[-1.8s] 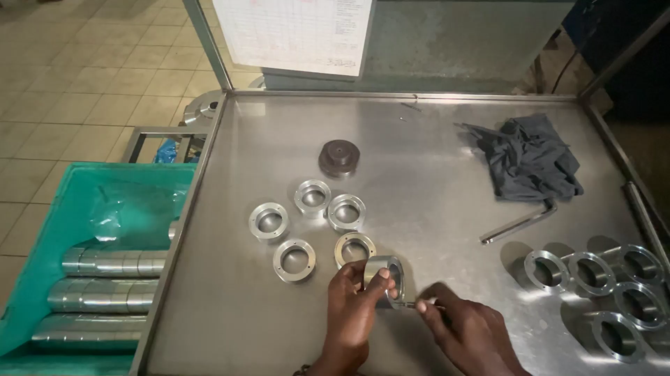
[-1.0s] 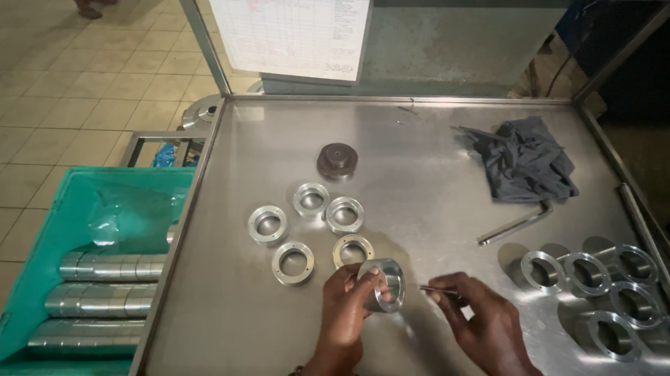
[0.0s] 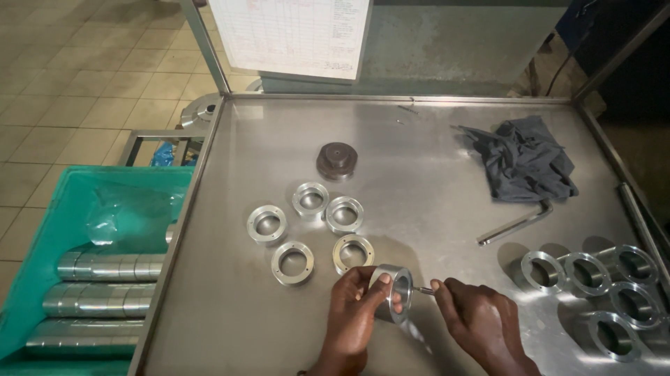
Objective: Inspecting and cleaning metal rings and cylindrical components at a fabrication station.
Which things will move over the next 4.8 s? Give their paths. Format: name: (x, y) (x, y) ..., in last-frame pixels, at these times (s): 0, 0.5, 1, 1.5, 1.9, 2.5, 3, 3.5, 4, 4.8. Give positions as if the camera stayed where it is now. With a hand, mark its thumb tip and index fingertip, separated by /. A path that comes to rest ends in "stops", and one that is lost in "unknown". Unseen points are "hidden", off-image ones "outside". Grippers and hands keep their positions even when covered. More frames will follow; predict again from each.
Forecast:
right hand: (438, 286)/(446, 298) (433, 285)/(446, 287) (433, 288)/(445, 289) (443, 298)/(448, 285) (434, 294)/(443, 291) (432, 286)/(444, 297) (424, 290)/(425, 279) (426, 290)/(431, 279) (428, 293)/(431, 278) (439, 290)/(443, 282)

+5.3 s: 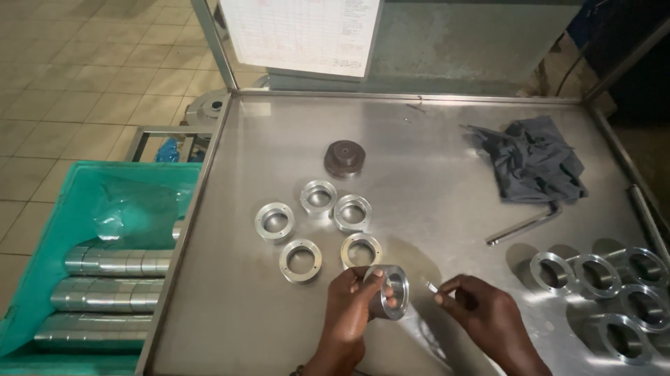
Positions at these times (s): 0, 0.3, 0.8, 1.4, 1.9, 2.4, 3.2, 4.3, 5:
machined silver metal ring: (387, 291) (393, 297) (392, 297) (392, 296) (391, 295) (393, 297) (396, 301) (346, 306) (301, 300)
steel thread plug gauge: (438, 292) (433, 286) (430, 289) (428, 288) (428, 291) (430, 293) (432, 293) (367, 291) (280, 287)
left hand: (380, 271)/(385, 273) (392, 278)/(392, 274) (395, 281)/(393, 280) (396, 283)/(393, 280) (396, 282)/(392, 279) (396, 283)/(393, 280) (398, 283)/(398, 285) (341, 299)/(338, 287) (275, 296)/(275, 281)
right hand: (441, 301)/(446, 296) (432, 297)/(432, 287) (425, 292)/(435, 285) (426, 289)/(437, 284) (426, 297)/(430, 280) (426, 297)/(433, 284) (432, 298)/(438, 287) (372, 295)/(383, 292) (289, 297)/(305, 287)

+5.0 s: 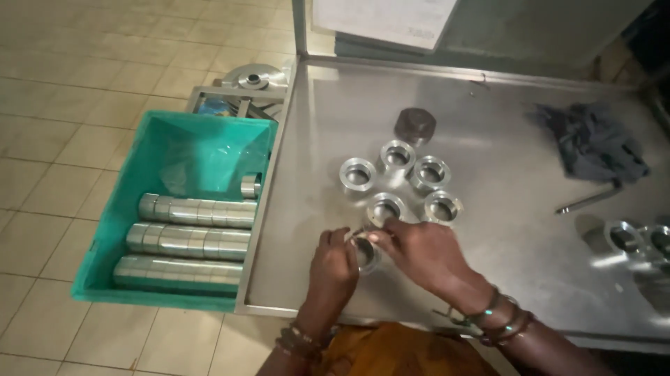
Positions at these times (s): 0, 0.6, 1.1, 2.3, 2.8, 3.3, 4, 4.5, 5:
steel thread plug gauge: (361, 232) (349, 226) (353, 222) (350, 228) (344, 236) (349, 232) (346, 235) stops
thin metal pin gauge: hidden hidden (478, 253) (452, 228) (449, 231) (477, 216) (471, 215) (450, 193) (449, 199)
left hand: (348, 243)/(345, 230) (360, 245)/(348, 223) (360, 223)/(358, 211) (358, 225)/(355, 219) (356, 239)/(343, 232) (365, 237)/(356, 212) (360, 239)/(345, 220) (355, 234)/(352, 211) (357, 233)/(362, 209)
right hand: (373, 240)/(384, 233) (454, 324)/(456, 320) (482, 264)/(478, 246) (463, 228)/(462, 222) (458, 230)/(460, 224) (487, 213)/(490, 211) (481, 215)/(480, 211) (446, 193)/(450, 192) (454, 197)/(456, 191)

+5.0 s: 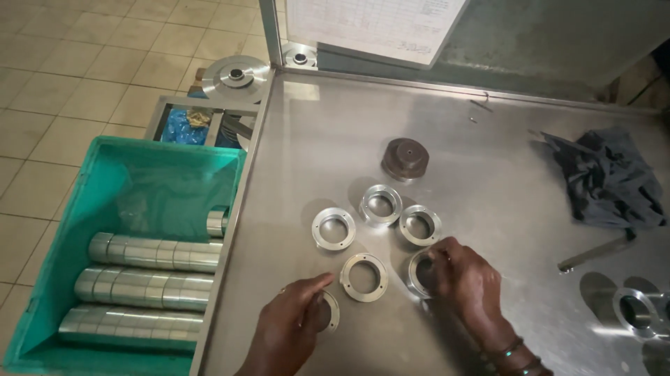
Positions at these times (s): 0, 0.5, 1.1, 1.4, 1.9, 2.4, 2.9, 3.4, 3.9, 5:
steel thread plug gauge: (305, 311) hidden hidden hidden hidden hidden hidden (310, 292) stops
thin metal pin gauge: (431, 256) (442, 236) (437, 234) (435, 229) (407, 224) (433, 204) (431, 204) (398, 202) (398, 204) (388, 183)
left hand: (321, 302)/(327, 276) (318, 303)/(322, 284) (313, 299)/(321, 283) (322, 294)/(307, 287) (326, 301)/(309, 276) (315, 298)/(321, 280) (321, 292)/(317, 282) (326, 289)/(314, 282) (328, 291)/(324, 288) (327, 294)/(310, 287)
right hand: (437, 254)/(440, 247) (445, 235)/(448, 233) (445, 233)/(450, 231) (441, 227)/(444, 224) (414, 222)/(417, 219) (436, 200)/(437, 197) (434, 200)/(437, 196) (402, 205)/(403, 200) (401, 204)/(406, 202) (389, 181)/(394, 176)

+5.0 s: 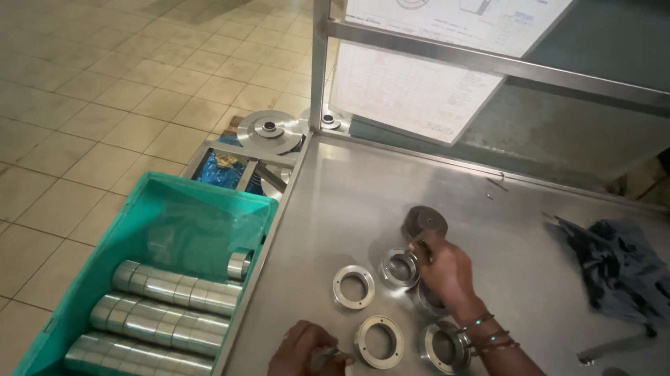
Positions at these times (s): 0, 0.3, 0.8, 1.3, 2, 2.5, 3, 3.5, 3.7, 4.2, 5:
steel thread plug gauge: (328, 352) hidden hidden hidden hidden hidden hidden hidden hidden (296, 359) (296, 359)
thin metal pin gauge: (411, 249) (412, 248) (395, 259) (388, 263) (374, 290) (373, 293) (367, 300) (365, 294) (370, 290) (396, 284) (413, 305)
left hand: (344, 355)/(328, 345) (335, 357)/(340, 345) (341, 353)/(338, 345) (346, 353)/(335, 344) (346, 351)/(349, 335) (345, 352)/(334, 348) (342, 355)/(334, 348) (345, 346)/(333, 348) (347, 351)/(336, 349) outside/(334, 329) outside/(318, 309)
right hand: (413, 247)/(418, 242) (412, 245)/(418, 243) (396, 259)/(399, 257) (392, 263)/(393, 259) (373, 291)/(376, 285) (372, 294)/(375, 289) (369, 298)/(370, 292) (366, 294)/(369, 289) (373, 290)/(374, 285) (390, 285)/(392, 280) (413, 308)/(409, 305)

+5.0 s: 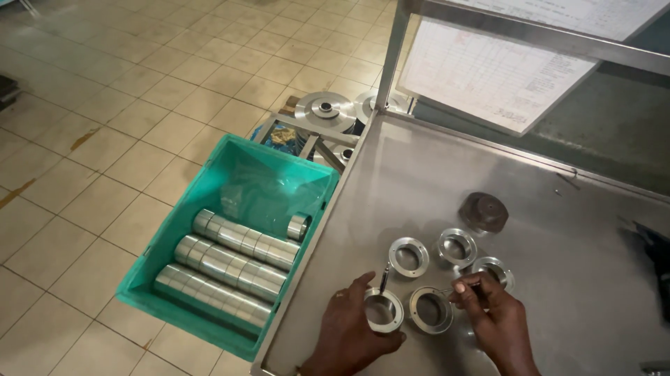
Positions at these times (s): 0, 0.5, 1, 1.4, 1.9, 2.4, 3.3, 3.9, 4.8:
steel thread plug gauge: (384, 279) (375, 289) (369, 275) (374, 276) hidden hidden hidden hidden (400, 281)
thin metal pin gauge: (463, 285) (461, 281) hidden hidden hidden (431, 240) (407, 244) (417, 243) (445, 290)
left hand: (400, 340)/(368, 273) (404, 338)/(373, 271) (395, 294)/(379, 288) (391, 298)/(381, 291) (388, 298)/(387, 287) (384, 299)/(390, 283) (393, 296)/(380, 290) (389, 295)/(389, 282) (389, 293)/(382, 286)
right hand: (462, 288)/(457, 285) (456, 285)/(454, 283) (395, 340)/(390, 330) (387, 342)/(384, 329) (418, 297)/(416, 294) (429, 239)/(432, 236) (403, 242)/(408, 241) (417, 244)/(418, 242) (444, 287)/(449, 283)

